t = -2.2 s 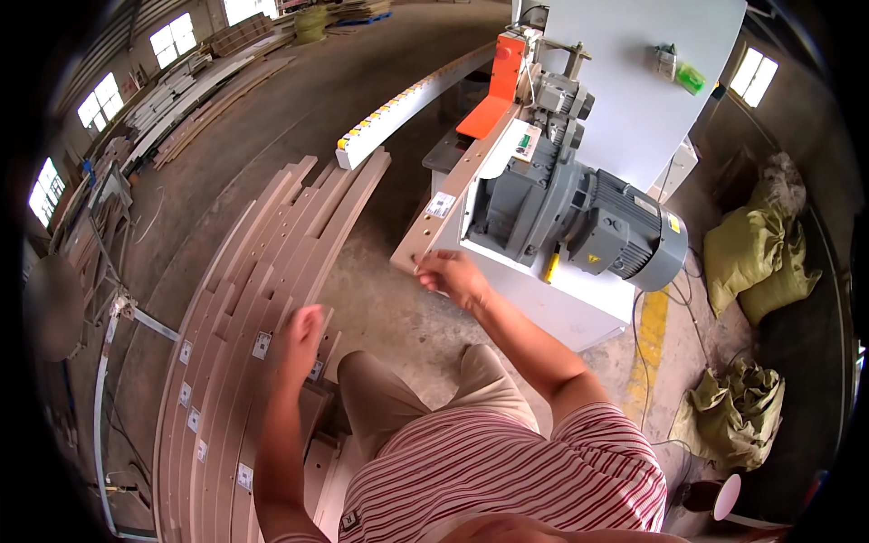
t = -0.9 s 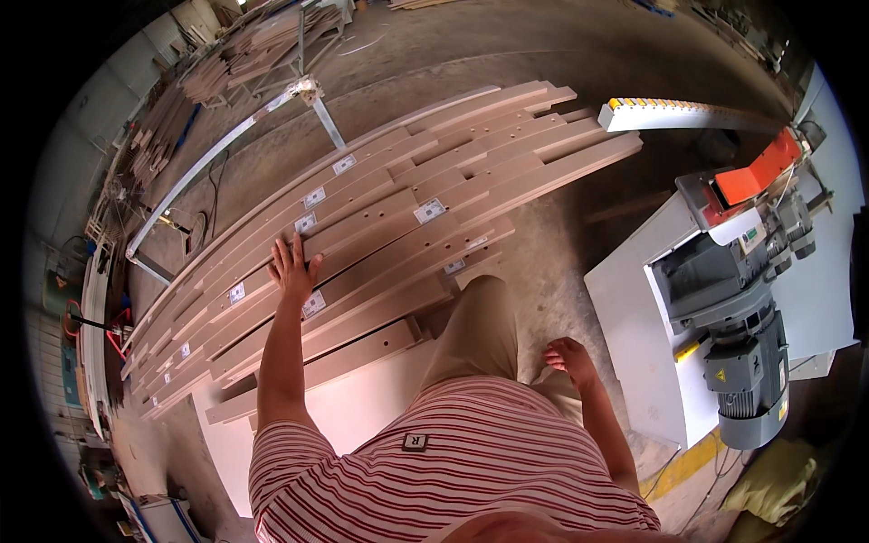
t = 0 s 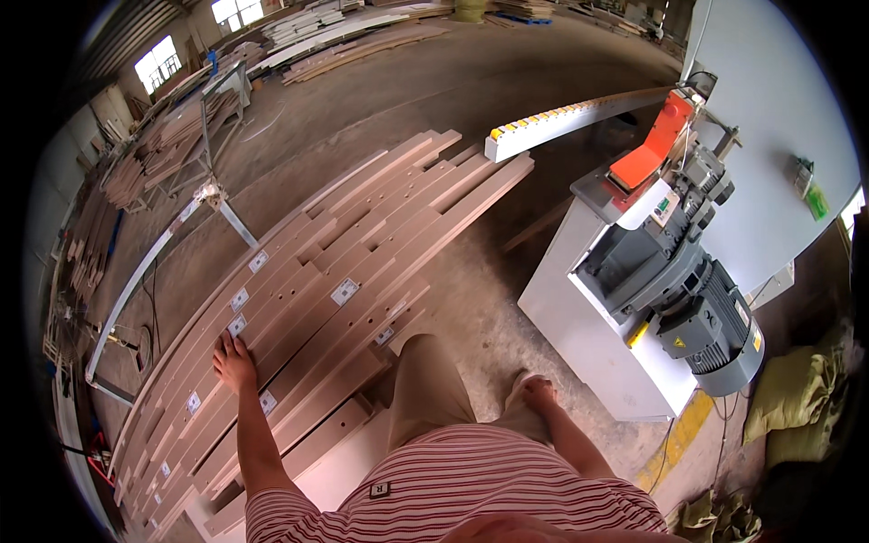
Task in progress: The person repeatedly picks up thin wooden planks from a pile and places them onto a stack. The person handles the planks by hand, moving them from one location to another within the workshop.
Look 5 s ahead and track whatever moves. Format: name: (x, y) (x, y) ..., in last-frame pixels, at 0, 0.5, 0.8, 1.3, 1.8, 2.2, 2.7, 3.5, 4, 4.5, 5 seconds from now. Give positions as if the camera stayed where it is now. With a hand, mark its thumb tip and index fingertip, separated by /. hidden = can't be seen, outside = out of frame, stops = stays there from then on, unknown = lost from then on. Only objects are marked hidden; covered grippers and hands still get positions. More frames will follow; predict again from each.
wooden plank with label: hidden hidden hidden hidden hidden hidden (679, 194) (679, 194) (644, 211) (630, 236) (579, 251)
left hand: (236, 342)/(223, 333) (234, 342)/(221, 334) (233, 341)/(220, 334) (232, 342)/(219, 334) (231, 342)/(218, 334) (232, 341)/(219, 334) (232, 341)/(219, 334) (233, 341)/(220, 334) (237, 334)/(225, 327) (491, 270)/(485, 246) (494, 310)/(485, 266)
right hand: (524, 393)/(525, 385) (522, 391)/(521, 387) (522, 391)/(521, 387) (522, 392)/(519, 387) (520, 392)/(519, 387) (521, 392)/(519, 387) (519, 392)/(518, 388) (620, 223)/(608, 232) (585, 238)/(581, 242) (536, 280)/(536, 283) (495, 320)/(485, 314)

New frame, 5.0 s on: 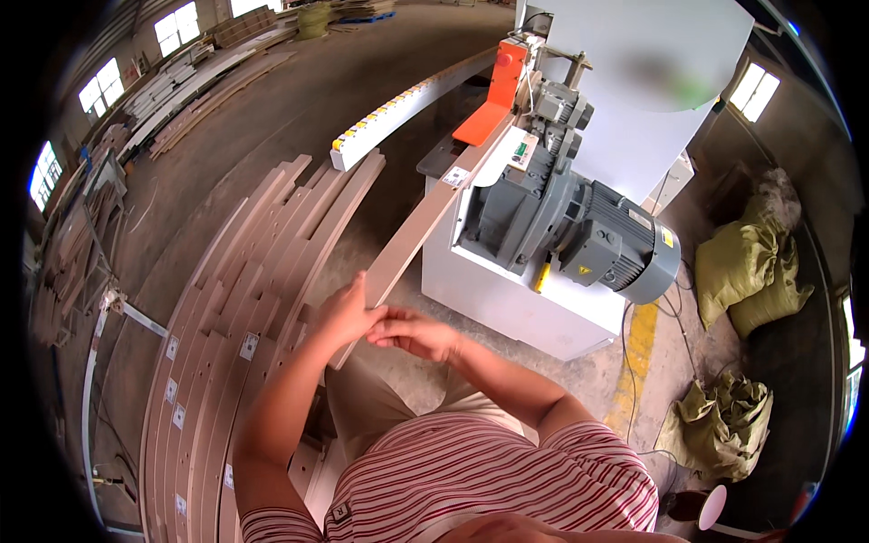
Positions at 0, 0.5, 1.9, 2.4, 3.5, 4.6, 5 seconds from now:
wooden plank with label: (414, 231) (283, 362) (202, 419) stops
left hand: (379, 312)/(357, 274) (244, 512)/(221, 483) (185, 400)/(169, 404) (184, 406)/(171, 406) stops
right hand: (379, 321)/(371, 318) (370, 263)/(363, 267) (457, 365)/(459, 362) (454, 368)/(456, 366) stops

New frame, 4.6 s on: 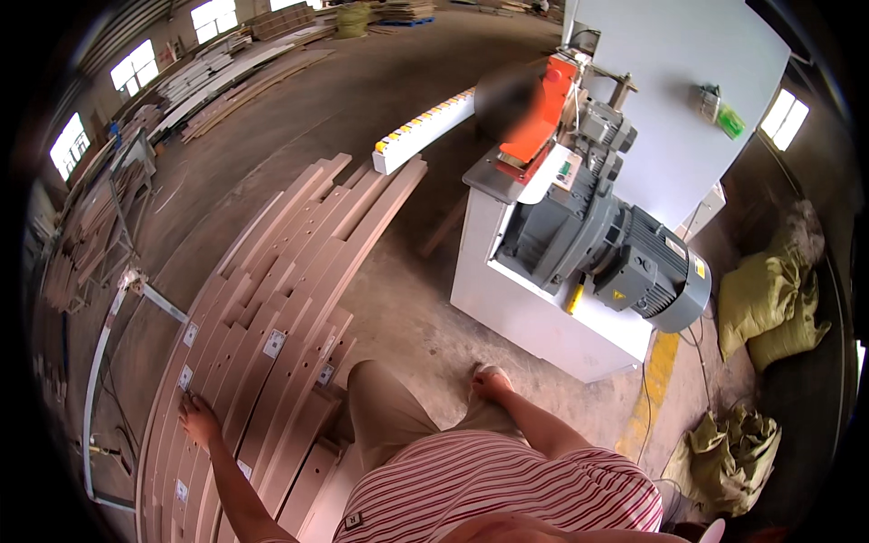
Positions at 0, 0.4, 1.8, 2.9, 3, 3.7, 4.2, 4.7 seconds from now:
wooden plank with label: hidden hidden (538, 150) (502, 190) (486, 195) (449, 256) (294, 384) (234, 419)
left hand: (194, 399)/(183, 395) (195, 400)/(185, 395) (192, 399)/(182, 396) (266, 313)/(263, 301) (281, 307)/(282, 295) (402, 345)/(374, 301) (237, 516)/(213, 500) (239, 451)/(212, 441)
right hand: (473, 386)/(474, 382) (473, 387)/(473, 382) (471, 339)/(469, 346) (461, 237)/(460, 240) (453, 247)/(450, 250) (441, 298)/(427, 300) (368, 306)/(361, 308) (422, 340)/(417, 345)

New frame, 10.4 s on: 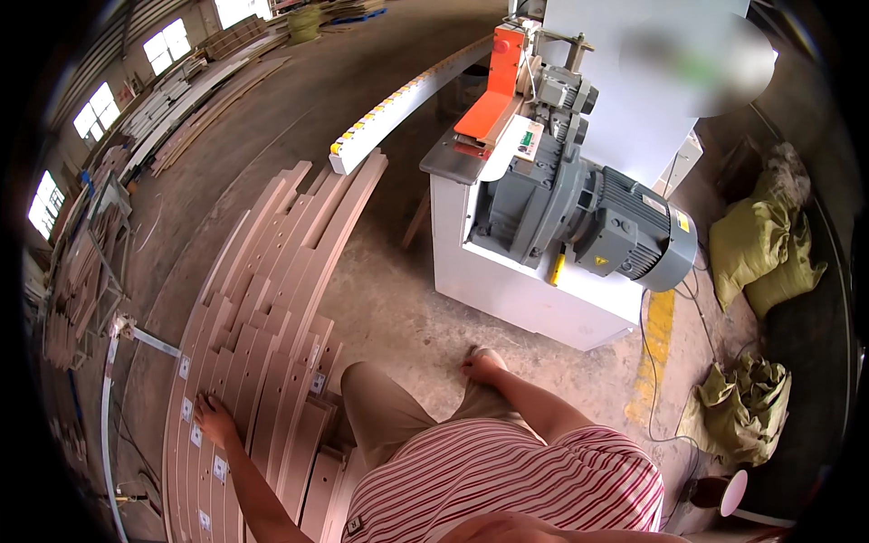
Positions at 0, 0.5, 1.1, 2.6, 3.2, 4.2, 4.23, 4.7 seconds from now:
drilled wooden plank with label: (501, 125) (501, 125) (462, 182) (262, 468) (263, 476) (251, 458) stops
left hand: (210, 397)/(200, 394) (210, 396)/(201, 393) (213, 394)/(204, 391) (276, 522)/(236, 512) (281, 492)/(249, 480) (213, 416)/(195, 418) (212, 411)/(194, 415) (207, 401)/(192, 405)
right hand: (462, 367)/(462, 366) (484, 184)/(476, 194) (442, 228)/(441, 233) (320, 355)/(316, 360) (407, 352)/(404, 358) (476, 374)/(475, 364) (475, 375)/(475, 364) (475, 384)/(470, 370)

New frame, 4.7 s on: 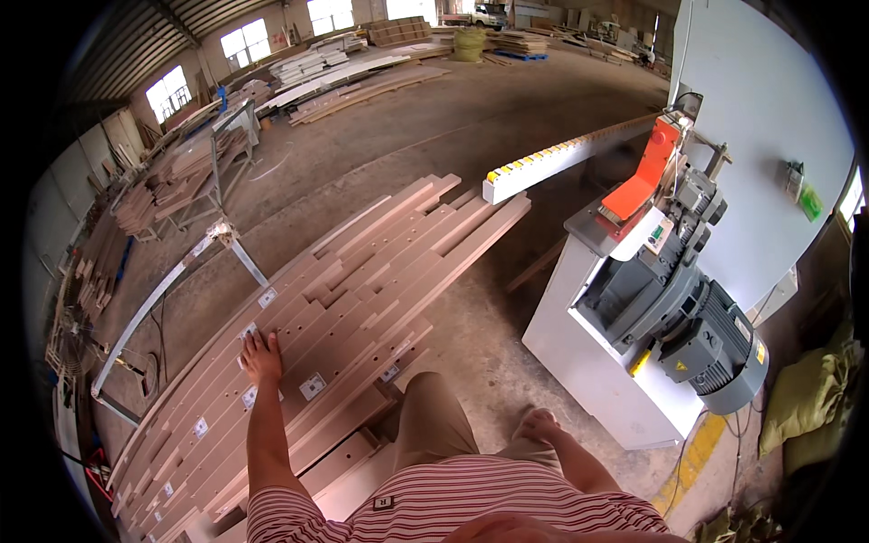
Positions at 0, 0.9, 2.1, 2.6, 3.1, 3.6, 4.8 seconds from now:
drilled wooden plank: hidden hidden hidden hidden hidden (640, 212) (574, 255)
left hand: (268, 341)/(250, 337) (262, 346)/(250, 339) (260, 346)/(248, 339) (261, 345)/(249, 339) (261, 345)/(249, 340) (264, 341)/(253, 335) (308, 338)/(300, 323)

